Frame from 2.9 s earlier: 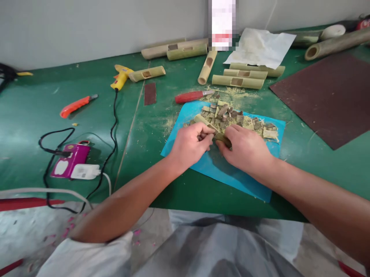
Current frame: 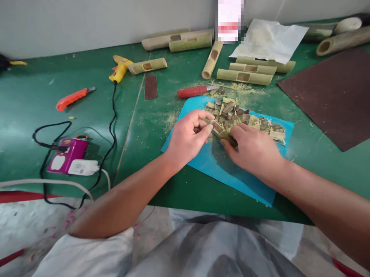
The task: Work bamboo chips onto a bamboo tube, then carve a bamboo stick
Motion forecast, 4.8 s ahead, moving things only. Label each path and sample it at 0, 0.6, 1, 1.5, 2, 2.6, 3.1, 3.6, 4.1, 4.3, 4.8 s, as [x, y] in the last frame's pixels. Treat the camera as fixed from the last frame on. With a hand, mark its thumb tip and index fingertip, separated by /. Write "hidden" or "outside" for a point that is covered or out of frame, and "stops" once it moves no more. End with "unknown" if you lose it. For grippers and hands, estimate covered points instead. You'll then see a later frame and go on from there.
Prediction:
small folded piece of dark sandpaper: [205, 123] [213, 134] [212, 132] [211, 135] [209, 137] [212, 136] [212, 136] [208, 138] [213, 136] [209, 136] [210, 138]
left hand: [213, 128]/[216, 123] [219, 138]/[221, 133] [220, 131]/[223, 133] [217, 135]/[220, 138] [216, 136]/[218, 142] [217, 136]/[218, 142] [217, 136]/[218, 143] stops

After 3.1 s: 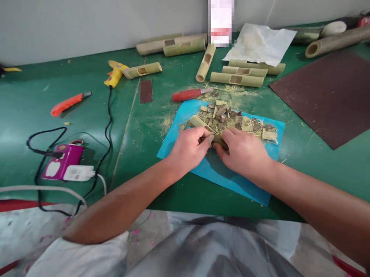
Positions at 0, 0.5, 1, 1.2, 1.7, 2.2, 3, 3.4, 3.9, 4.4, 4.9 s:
small folded piece of dark sandpaper: [205, 137] [201, 140] [206, 137] [202, 137] [203, 139] [207, 136] [201, 139] [204, 136] [200, 141] [204, 137] [200, 143]

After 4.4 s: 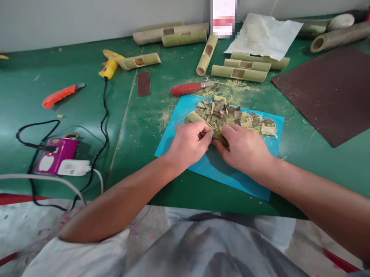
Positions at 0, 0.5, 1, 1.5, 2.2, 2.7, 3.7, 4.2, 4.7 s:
bamboo tube with a rectangular cutout: [212, 131] [210, 133] [210, 132] [210, 125] [212, 124] [214, 122] [218, 119] [217, 120] [215, 120]
small folded piece of dark sandpaper: [205, 133] [200, 139] [200, 134] [183, 122] [188, 129] [193, 126] [202, 122] stops
left hand: [209, 135]/[210, 141] [209, 136]/[208, 144] [207, 133]/[209, 137] [183, 123]/[189, 116] [188, 128]/[195, 123] unknown
right hand: [217, 139]/[221, 140] [216, 141]/[220, 142] [216, 142]/[221, 143] [222, 137]/[222, 132] [225, 134]/[222, 128] [224, 135]/[221, 125] [221, 139]/[221, 130] [221, 138]/[220, 129] [222, 138]/[216, 132]

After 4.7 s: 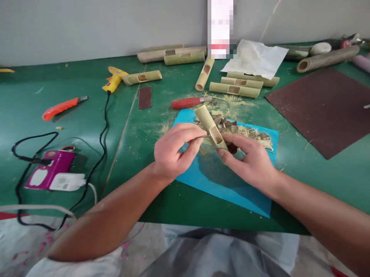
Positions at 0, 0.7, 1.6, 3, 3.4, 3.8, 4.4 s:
bamboo tube with a rectangular cutout: [214, 133] [214, 140] [212, 148] [214, 149] [214, 144] [215, 149] [215, 152]
small folded piece of dark sandpaper: [202, 137] [201, 134] [195, 134] [205, 143] [190, 135] [198, 136] [206, 144]
left hand: [200, 136]/[208, 136] [199, 134]/[207, 134] [198, 133]/[205, 129] [205, 141]/[211, 140] [190, 134]/[193, 128] [199, 134]/[203, 134] [209, 145]/[212, 144]
right hand: [221, 151]/[215, 145] [221, 150]/[213, 151] [226, 154]/[218, 145] [229, 154]/[220, 149] [228, 152]/[222, 145] [230, 154]/[222, 147] [226, 153]/[221, 148]

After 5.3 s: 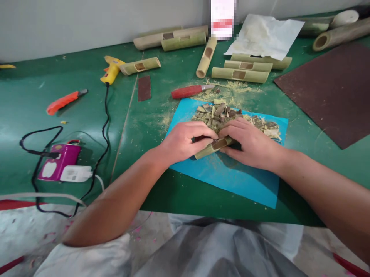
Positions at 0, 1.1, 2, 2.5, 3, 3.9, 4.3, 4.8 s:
small folded piece of dark sandpaper: [210, 140] [212, 142] [213, 141] [213, 143] [200, 128] [206, 131] [207, 132] [203, 132]
left hand: [212, 139]/[217, 141] [210, 138]/[213, 141] [211, 139]/[215, 139] [212, 140]/[215, 140] [204, 129]/[205, 128] [209, 130]/[210, 130] [209, 132]/[211, 130] [209, 134]/[211, 131]
right hand: [221, 147]/[220, 143] [221, 147]/[219, 145] [221, 147]/[219, 144] [221, 148]/[218, 145] [222, 144]/[220, 140] [223, 146]/[230, 145] stops

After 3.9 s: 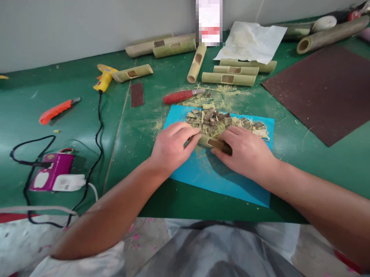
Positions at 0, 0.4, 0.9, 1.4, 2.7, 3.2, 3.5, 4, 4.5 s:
small folded piece of dark sandpaper: [197, 135] [197, 135] [195, 136] [207, 141] [195, 135] [198, 138] [208, 144] stops
left hand: [199, 134]/[201, 133] [200, 135]/[202, 134] [200, 137]/[202, 134] [204, 142]/[206, 140] [202, 138]/[204, 136] [203, 140]/[204, 138] stops

